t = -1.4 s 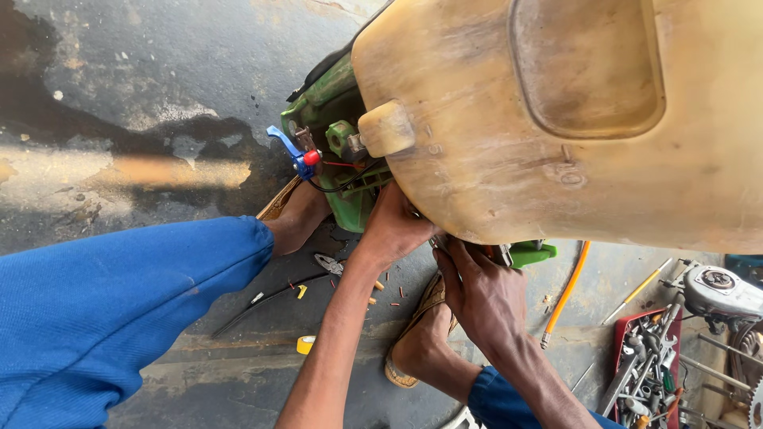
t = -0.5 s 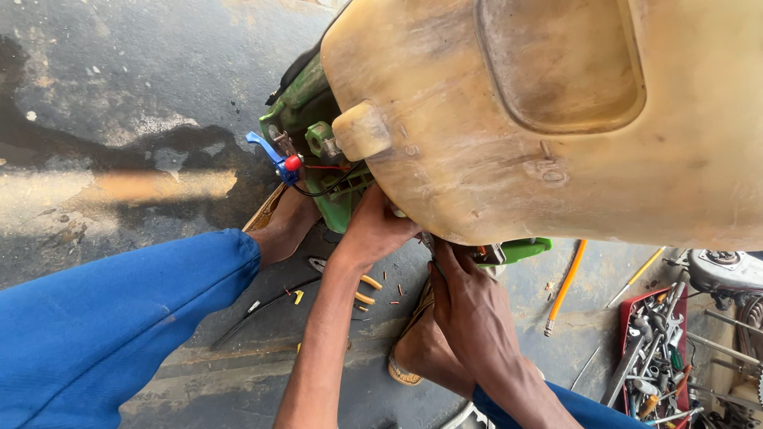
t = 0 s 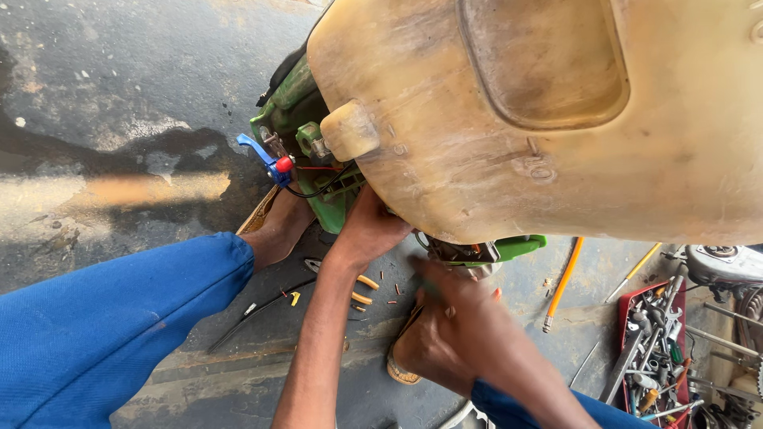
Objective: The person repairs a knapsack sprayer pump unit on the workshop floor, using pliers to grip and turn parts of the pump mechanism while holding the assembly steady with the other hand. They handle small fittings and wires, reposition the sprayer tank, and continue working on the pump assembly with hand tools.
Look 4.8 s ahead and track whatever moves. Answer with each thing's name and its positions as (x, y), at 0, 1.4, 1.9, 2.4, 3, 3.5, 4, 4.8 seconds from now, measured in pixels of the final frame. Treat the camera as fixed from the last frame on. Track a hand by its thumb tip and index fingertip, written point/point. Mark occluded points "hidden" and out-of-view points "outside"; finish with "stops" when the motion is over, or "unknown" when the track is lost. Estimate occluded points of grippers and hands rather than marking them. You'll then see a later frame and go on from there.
knapsack sprayer with yellowed tank and green base: (489, 129) (484, 141) (473, 133) (477, 131) (481, 133) (483, 133) (484, 129) (493, 116)
green-handled pliers: (427, 286) (429, 268) (438, 277) (449, 264) (447, 254) (441, 249) (439, 245) (446, 242)
left hand: (423, 216)/(422, 182) (400, 233)/(401, 222) (400, 227)/(399, 211) (408, 231)/(407, 213) (412, 241)/(412, 220) (412, 239)/(413, 219) (412, 229)/(407, 209) (415, 212)/(423, 215)
right hand: (423, 294)/(413, 254) (432, 282)/(431, 250) (440, 292)/(438, 258) (449, 280)/(447, 249) (446, 263)/(441, 255) (433, 264)/(437, 242) (433, 256)/(438, 234) (438, 251)/(446, 239)

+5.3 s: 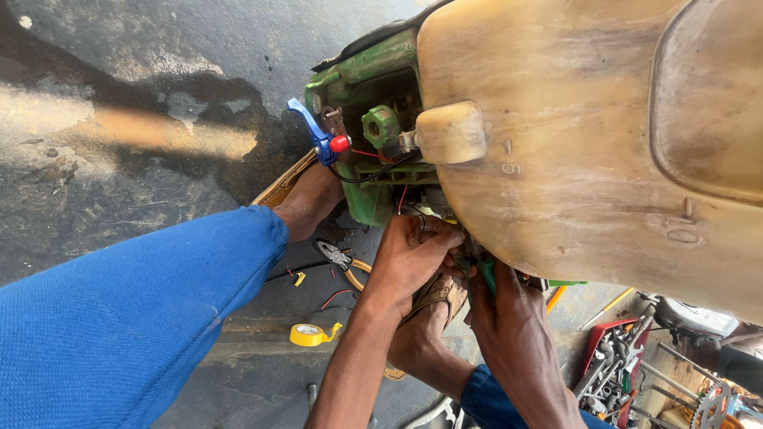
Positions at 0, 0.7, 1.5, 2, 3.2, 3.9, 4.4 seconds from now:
left hand: (461, 234)/(456, 242) (457, 234)/(458, 235) (453, 233)/(455, 236) (453, 234)/(451, 238) (458, 258)/(458, 231) (455, 246)/(454, 229) (451, 236)/(455, 222)

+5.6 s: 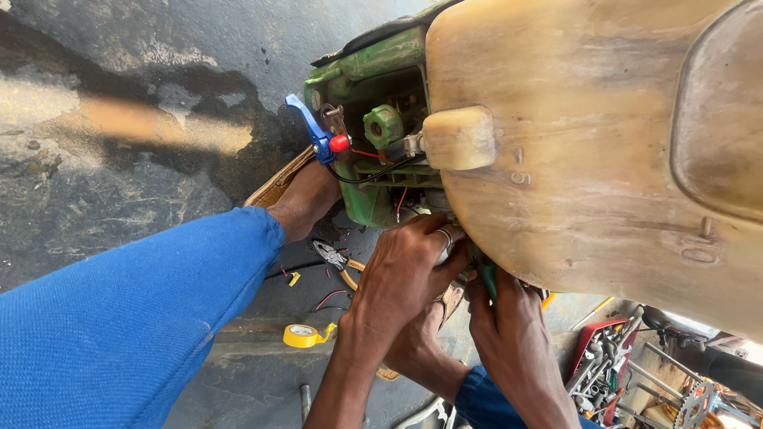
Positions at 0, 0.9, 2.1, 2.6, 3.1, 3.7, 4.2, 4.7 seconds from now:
left hand: (467, 253)/(462, 233) (452, 236)/(460, 246) (468, 261)/(474, 239) (464, 266)/(468, 244) (467, 257)/(465, 232) (463, 247)/(465, 228) (463, 239)/(467, 242) (458, 236)/(466, 243)

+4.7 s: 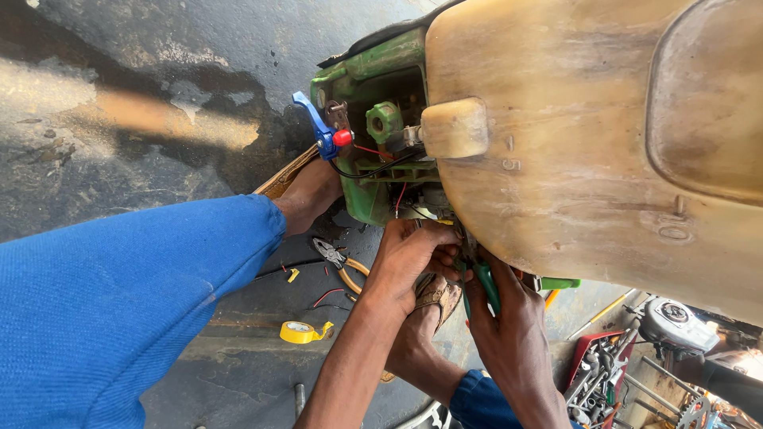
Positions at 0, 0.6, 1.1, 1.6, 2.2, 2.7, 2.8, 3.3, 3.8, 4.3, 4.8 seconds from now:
left hand: (450, 232)/(458, 240) (449, 231)/(457, 238) (458, 239)/(463, 228) (466, 257)/(464, 237) (468, 255)/(469, 233) (458, 236)/(466, 241) (451, 241)/(461, 244) (456, 236)/(456, 241) (453, 241)/(458, 239) (456, 238)/(461, 240) (457, 244)/(464, 231)
right hand: (473, 277)/(476, 253) (471, 277)/(475, 249) (481, 276)/(480, 264) (483, 279)/(484, 272) (481, 273)/(483, 255) (476, 279)/(480, 246) (475, 280)/(481, 243) (480, 288)/(481, 257) (483, 280)/(483, 261) (486, 282)/(486, 284) (488, 283)/(488, 273)

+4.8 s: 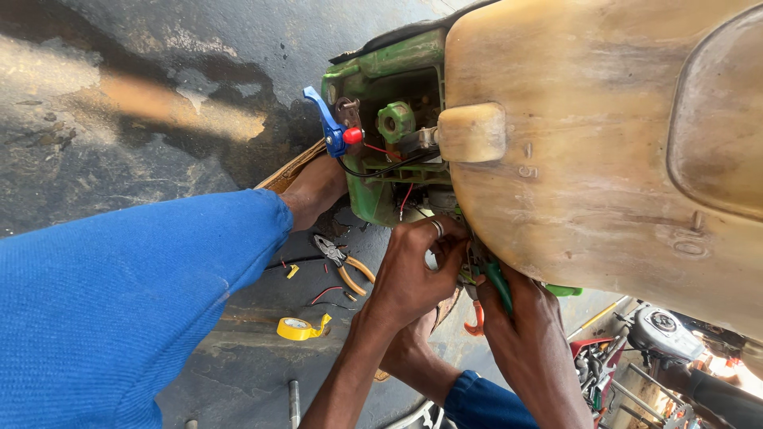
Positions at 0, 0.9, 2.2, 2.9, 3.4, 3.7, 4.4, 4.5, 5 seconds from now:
left hand: (461, 246)/(468, 233) (461, 240)/(468, 229) (461, 238)/(466, 246) (461, 238)/(464, 247) (463, 235)/(464, 247) (463, 235)/(465, 247) (459, 237)/(462, 247) (463, 237)/(463, 248) (466, 246)/(465, 239)
right hand: (489, 285)/(489, 275) (478, 277)/(480, 255) (478, 285)/(488, 253) (478, 290)/(490, 251) (484, 299)/(491, 249) (483, 297)/(493, 249) (481, 295)/(490, 251) (482, 292)/(488, 250) (487, 300)/(488, 263)

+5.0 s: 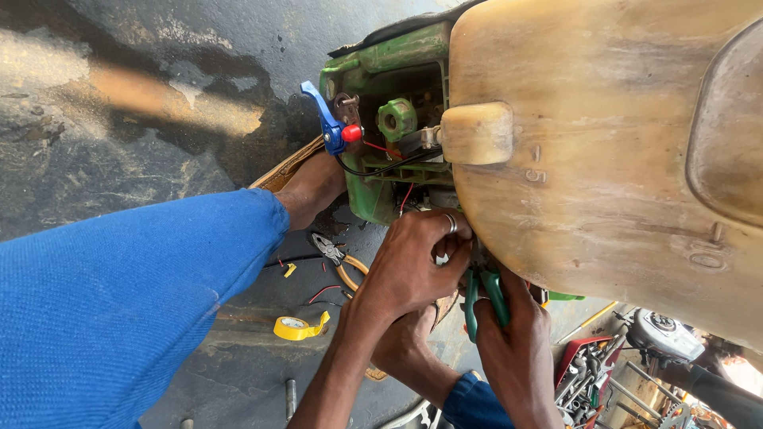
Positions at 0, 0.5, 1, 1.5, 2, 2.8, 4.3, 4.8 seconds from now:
knapsack sprayer with yellowed tank and green base: (587, 160) (586, 160) (586, 160) (584, 162) (574, 166) (569, 164) (571, 170) (570, 171)
green-handled pliers: (482, 282) (489, 282) (488, 283) (488, 281) (486, 278) (408, 339) (480, 288) (471, 282)
left hand: (467, 248)/(466, 241) (471, 265)/(474, 242) (472, 262)/(476, 238) (474, 234)/(471, 212) (479, 229)/(485, 198) (448, 249)/(453, 236) (454, 253)/(448, 247) (452, 253)/(452, 246)
right hand: (487, 303)/(489, 264) (489, 297)/(488, 281) (492, 301)/(492, 264) (472, 279)/(480, 254) (473, 283)/(482, 245) (396, 345)/(396, 299) (464, 287)/(469, 278) (460, 282)/(468, 257)

